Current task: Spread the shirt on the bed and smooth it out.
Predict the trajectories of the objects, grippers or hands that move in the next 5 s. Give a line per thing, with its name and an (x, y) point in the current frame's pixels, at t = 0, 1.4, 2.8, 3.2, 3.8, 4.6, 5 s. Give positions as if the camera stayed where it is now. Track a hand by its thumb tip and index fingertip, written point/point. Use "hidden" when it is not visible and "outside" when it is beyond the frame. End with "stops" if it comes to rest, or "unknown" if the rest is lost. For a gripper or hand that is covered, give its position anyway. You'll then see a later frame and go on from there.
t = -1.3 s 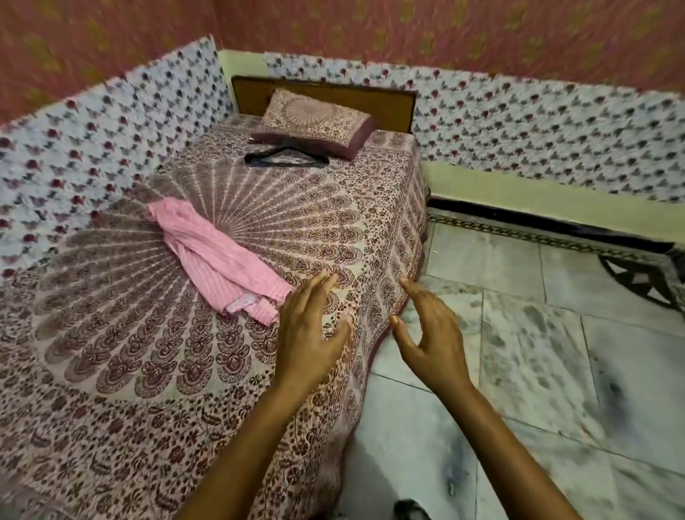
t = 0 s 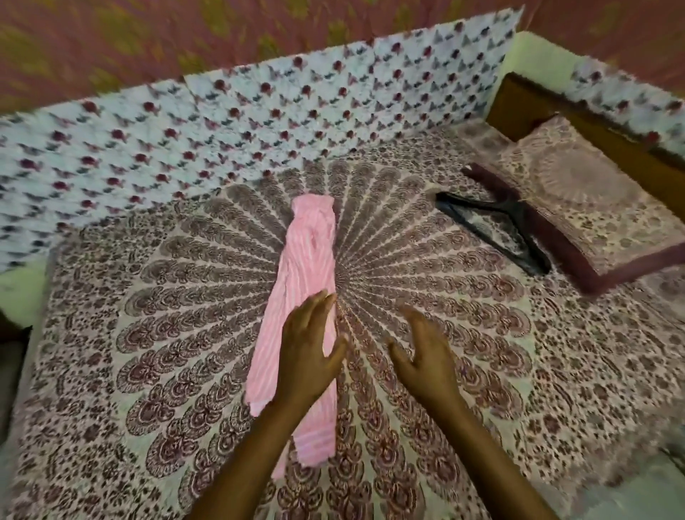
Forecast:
pink striped shirt: (296, 306) (335, 283) (328, 247) (358, 235) (440, 381) (376, 325) (346, 278)
left hand: (344, 331)/(333, 296) (301, 227)/(299, 224) (276, 151)/(262, 143) outside outside (200, 84)/(173, 4) (269, 144)/(262, 138)
right hand: (387, 334)/(400, 300) (369, 210)/(376, 213) (397, 114)/(399, 99) (498, 3)/outside outside (485, 63)/outside (373, 157)/(383, 127)

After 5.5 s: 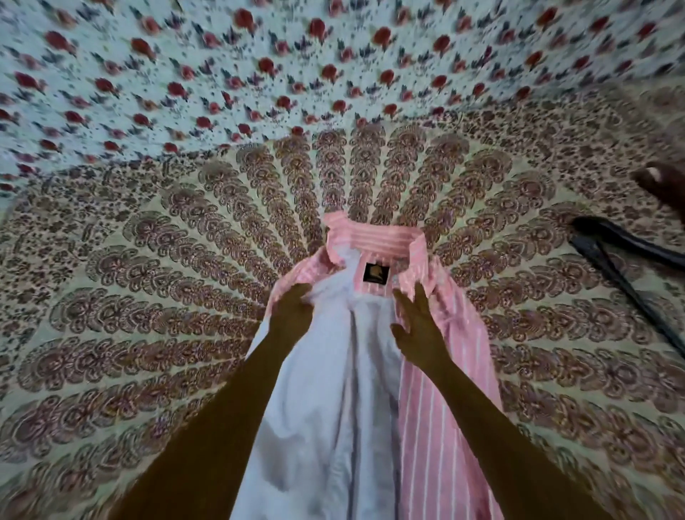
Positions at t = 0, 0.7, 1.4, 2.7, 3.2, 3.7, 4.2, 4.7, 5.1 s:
pink striped shirt: (364, 397) (362, 440) (358, 470) (356, 475) (340, 414) (288, 418) (272, 485) (227, 511) outside
left hand: (313, 304)/(309, 287) (266, 356)/(258, 333) outside/(255, 496) (133, 487)/(138, 490) (150, 494)/(154, 481) (20, 480)/outside outside outside outside
right hand: (396, 320)/(398, 283) (311, 357)/(314, 335) (393, 400)/(428, 392) (285, 398)/(287, 368) (272, 303)/(271, 278) (216, 298)/(234, 264) (181, 487)/(197, 442) outside/(117, 507) outside/(113, 519)

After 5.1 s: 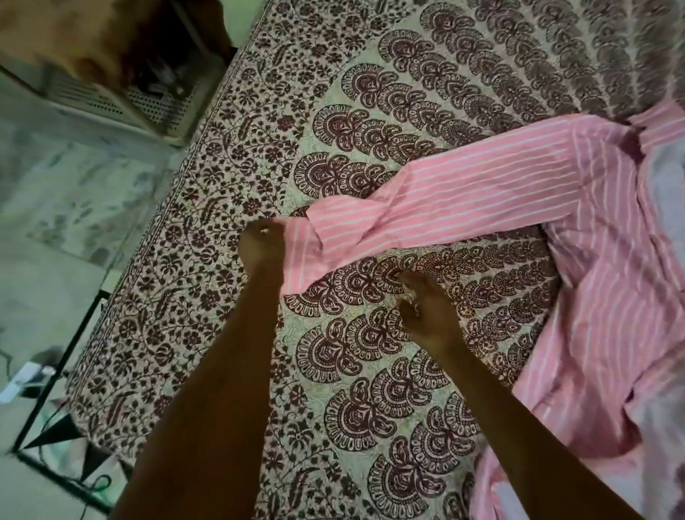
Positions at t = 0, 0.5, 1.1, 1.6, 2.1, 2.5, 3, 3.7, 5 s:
pink striped shirt: (610, 306) (601, 306) outside (684, 379) outside outside outside (614, 366) (604, 362)
left hand: (276, 224)/(270, 221) (259, 256)/(256, 253) (410, 291)/(406, 298) (530, 508)/(491, 446) (429, 437)/(422, 394) (480, 435)/(478, 422) (475, 443)/(490, 435) (333, 406)/(349, 400) (350, 411)/(359, 406)
right hand: (402, 301)/(397, 275) (385, 293)/(381, 273) (534, 327)/(530, 306) (589, 469)/(636, 437) (659, 505)/(632, 504) (627, 517)/(613, 495) (603, 496)/(583, 483) (539, 497)/(547, 499) outside

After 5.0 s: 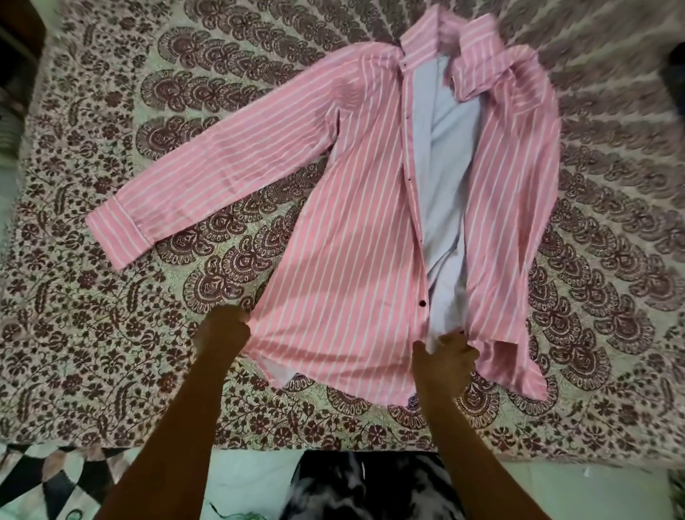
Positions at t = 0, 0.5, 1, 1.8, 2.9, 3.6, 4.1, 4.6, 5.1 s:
pink striped shirt: (407, 214) (388, 220) (400, 190) (433, 209) (434, 206) (423, 192) (448, 186) (444, 186) (442, 189)
left hand: (239, 322)/(249, 318) (331, 164)/(333, 162) (369, 96)/(371, 77) (479, 94)/(488, 91) (492, 163)/(506, 127) (493, 249)/(516, 236) (492, 233)/(493, 230) (484, 233)/(491, 232) (501, 241)/(500, 245)
right hand: (418, 344)/(448, 340) (404, 181)/(411, 173) (394, 101)/(401, 73) (535, 113)/(545, 133) (567, 239)/(568, 239) (584, 338)/(586, 334) outside (596, 318)/(662, 322) (643, 389)/(668, 359)

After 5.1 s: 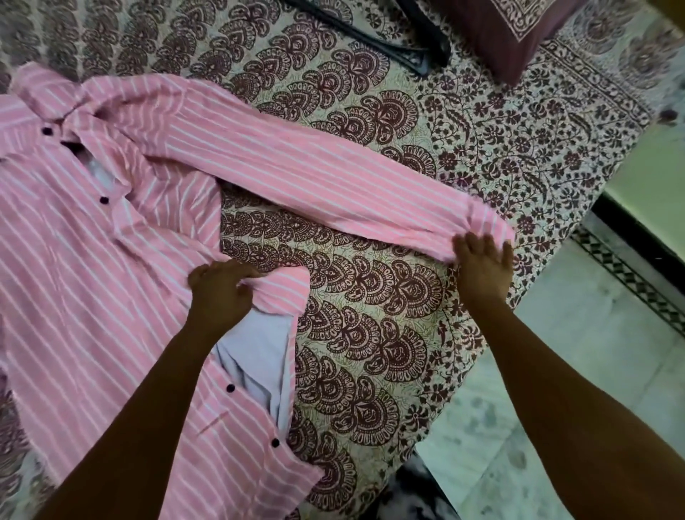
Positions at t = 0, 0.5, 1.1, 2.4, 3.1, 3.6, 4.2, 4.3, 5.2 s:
pink striped shirt: (150, 295) (143, 328) (174, 313) (163, 337) (172, 336) (166, 345) (174, 325) (175, 326) (170, 312)
left hand: (248, 286)/(261, 277) (223, 327)/(223, 326) (278, 369)/(240, 362) (281, 421)/(287, 413) (296, 462)/(272, 446) (292, 420)/(271, 414) outside/(304, 495) outside/(324, 508) (5, 235)/(29, 221)
right hand: (467, 267)/(461, 227) (259, 357)/(262, 301) (368, 372)/(337, 346) (387, 373)/(383, 363) (363, 384)/(354, 371) (338, 400)/(346, 376) (423, 373)/(390, 362) (432, 374)/(399, 365) (163, 177)/(156, 164)

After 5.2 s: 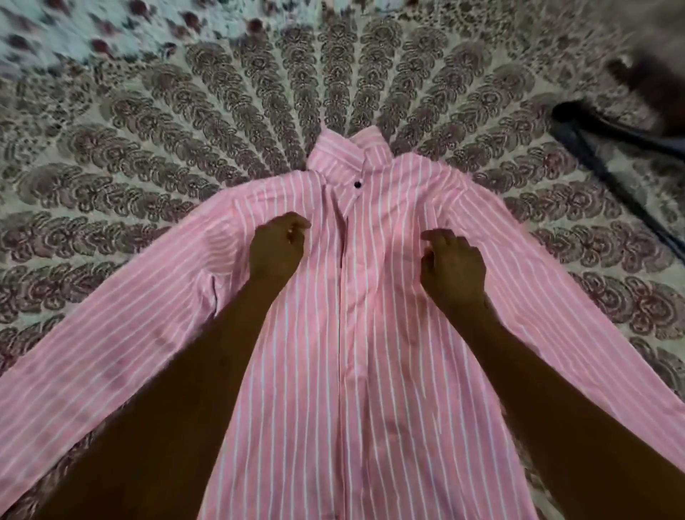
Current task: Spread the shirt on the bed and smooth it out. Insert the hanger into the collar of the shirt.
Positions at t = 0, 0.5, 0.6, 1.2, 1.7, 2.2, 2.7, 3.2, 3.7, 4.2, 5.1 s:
pink striped shirt: (353, 365) (348, 303) (352, 300) (351, 299) (375, 296) (375, 296) (375, 296) (375, 296) (375, 296) (358, 317) (360, 321)
black clothes hanger: (632, 150) (632, 150) (632, 150) (632, 150) (632, 150) (649, 177) (473, 193) (285, 207) (202, 195) (228, 188) (358, 137)
left hand: (296, 231)/(309, 227) (337, 161)/(337, 148) (325, 143)/(311, 138) (351, 141)/(354, 128) (527, 170)/(529, 159) (568, 196)/(574, 185) (502, 155)/(480, 131) (246, 202)/(240, 172) (157, 204)/(147, 184) (194, 186)/(182, 162) (331, 149)/(325, 144)
right hand: (432, 254)/(426, 238) (348, 154)/(348, 110) (351, 153)/(351, 139) (435, 160)/(437, 136) (673, 213)/outside outside (592, 234)/(585, 233) (394, 218)/(397, 203) (336, 202)/(350, 196) (377, 155)/(380, 158) (408, 146)/(415, 150)

